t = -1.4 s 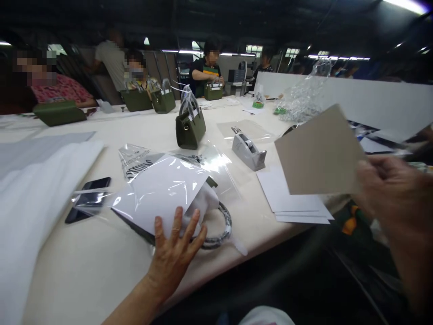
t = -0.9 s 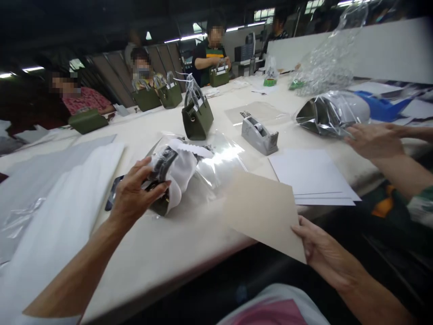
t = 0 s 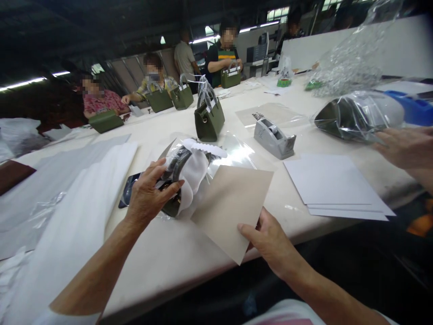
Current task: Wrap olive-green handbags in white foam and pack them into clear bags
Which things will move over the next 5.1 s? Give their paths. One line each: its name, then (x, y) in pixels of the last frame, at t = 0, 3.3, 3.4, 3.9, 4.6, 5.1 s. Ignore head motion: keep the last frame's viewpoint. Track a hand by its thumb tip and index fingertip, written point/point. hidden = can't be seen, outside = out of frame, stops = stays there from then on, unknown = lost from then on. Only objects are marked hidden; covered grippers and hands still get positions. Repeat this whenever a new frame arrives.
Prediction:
foam-wrapped olive handbag in clear bag: (180, 178) (172, 174) (172, 176) (158, 191) (156, 202) (151, 183)
beige cardboard sheet: (233, 208) (196, 205) (196, 205) (199, 203) (204, 199) hidden
left hand: (182, 182)/(175, 175) (183, 188)/(182, 178) (175, 178)/(170, 174) (156, 170)/(141, 173) (135, 174)/(128, 168) (125, 126)/(113, 122)
right hand: (239, 223)/(239, 211) (195, 174)/(194, 177) (193, 172)/(192, 175) (190, 180)/(193, 174) (206, 169)/(211, 177) (160, 52)/(195, 77)

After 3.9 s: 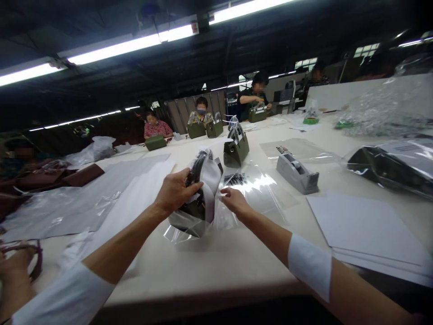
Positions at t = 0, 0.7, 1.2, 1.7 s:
foam-wrapped olive handbag in clear bag: (196, 200) (197, 207) (202, 192) (225, 234)
left hand: (202, 184)/(191, 185) (196, 185)/(189, 181) (202, 160)/(193, 156) (214, 215)/(195, 184)
right hand: (219, 197)/(221, 193) (233, 190)/(236, 198) (223, 126)/(238, 135) (237, 175)/(251, 184)

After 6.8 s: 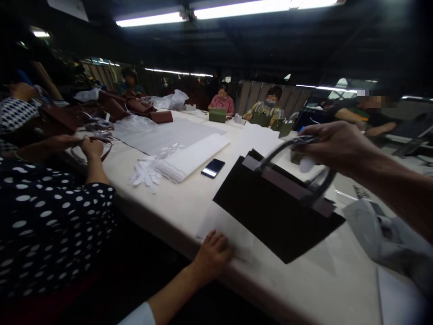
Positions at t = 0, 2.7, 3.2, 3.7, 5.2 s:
olive-green handbag: (277, 208) (236, 204) (236, 204) (236, 204) (241, 221)
white foam sheet: (256, 144) (269, 118) (262, 123) (265, 121) (249, 166)
left hand: (230, 256)/(236, 249) (261, 139)/(254, 135) (252, 126)/(248, 125) (257, 127)/(260, 119) (240, 182)/(239, 171)
right hand: (295, 145)/(300, 147) (256, 132)/(254, 134) (264, 124)/(260, 118) (264, 122)/(260, 119) (253, 172)/(250, 170)

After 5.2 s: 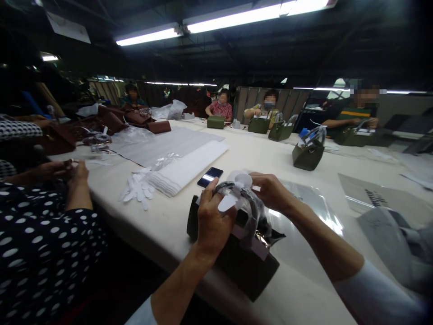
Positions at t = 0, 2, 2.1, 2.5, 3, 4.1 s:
olive-green handbag: (237, 248) (239, 230) (244, 219) (245, 226) (256, 255) (244, 245)
white foam sheet: (239, 185) (225, 232) (230, 213) (275, 168) (279, 192) (272, 185)
right hand: (247, 189)/(244, 186) (258, 208)/(260, 201) (258, 206)/(261, 198) (269, 203)/(269, 202) (268, 225)/(268, 228) (291, 304)/(283, 274)

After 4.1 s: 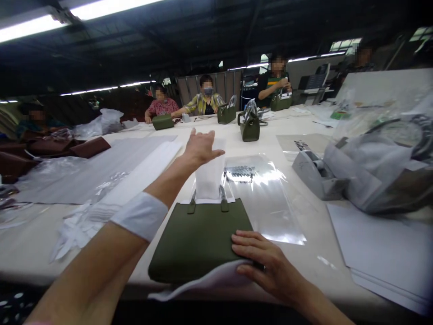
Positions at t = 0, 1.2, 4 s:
white foam sheet: (210, 172) (213, 230) (205, 233)
left hand: (224, 150)/(215, 138) (228, 273)/(240, 265) (219, 289)/(238, 280)
right hand: (241, 272)/(232, 249) (252, 258)/(250, 259) (320, 205)/(324, 211)

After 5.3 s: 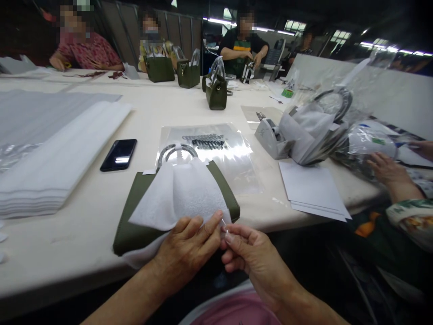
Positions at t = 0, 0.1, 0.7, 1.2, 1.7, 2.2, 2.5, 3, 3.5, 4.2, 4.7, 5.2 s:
white foam sheet: (181, 197) (181, 196) (183, 195) (183, 195) (188, 187) (168, 186) (181, 196) (158, 202) (178, 199) (170, 187) (168, 191) (166, 196)
left hand: (214, 240)/(221, 234) (213, 239)/(220, 233) (208, 241)/(226, 230) (211, 261)/(222, 255) (125, 286)/(128, 274) (138, 247)/(147, 238) (144, 230)/(140, 227) (147, 236)/(148, 216) (142, 231)/(146, 207) (145, 232)/(139, 225) (138, 243)/(131, 242) (141, 296)/(130, 261)
right hand: (226, 234)/(224, 230) (227, 236)/(229, 230) (226, 229)/(236, 236) (193, 220)/(189, 192) (160, 206)/(152, 181) (130, 206)/(121, 196) (158, 232)/(121, 223) (151, 201)/(142, 202) (161, 185)/(166, 189) (152, 241)/(134, 200) (157, 222)/(136, 217) (154, 226)/(135, 216)

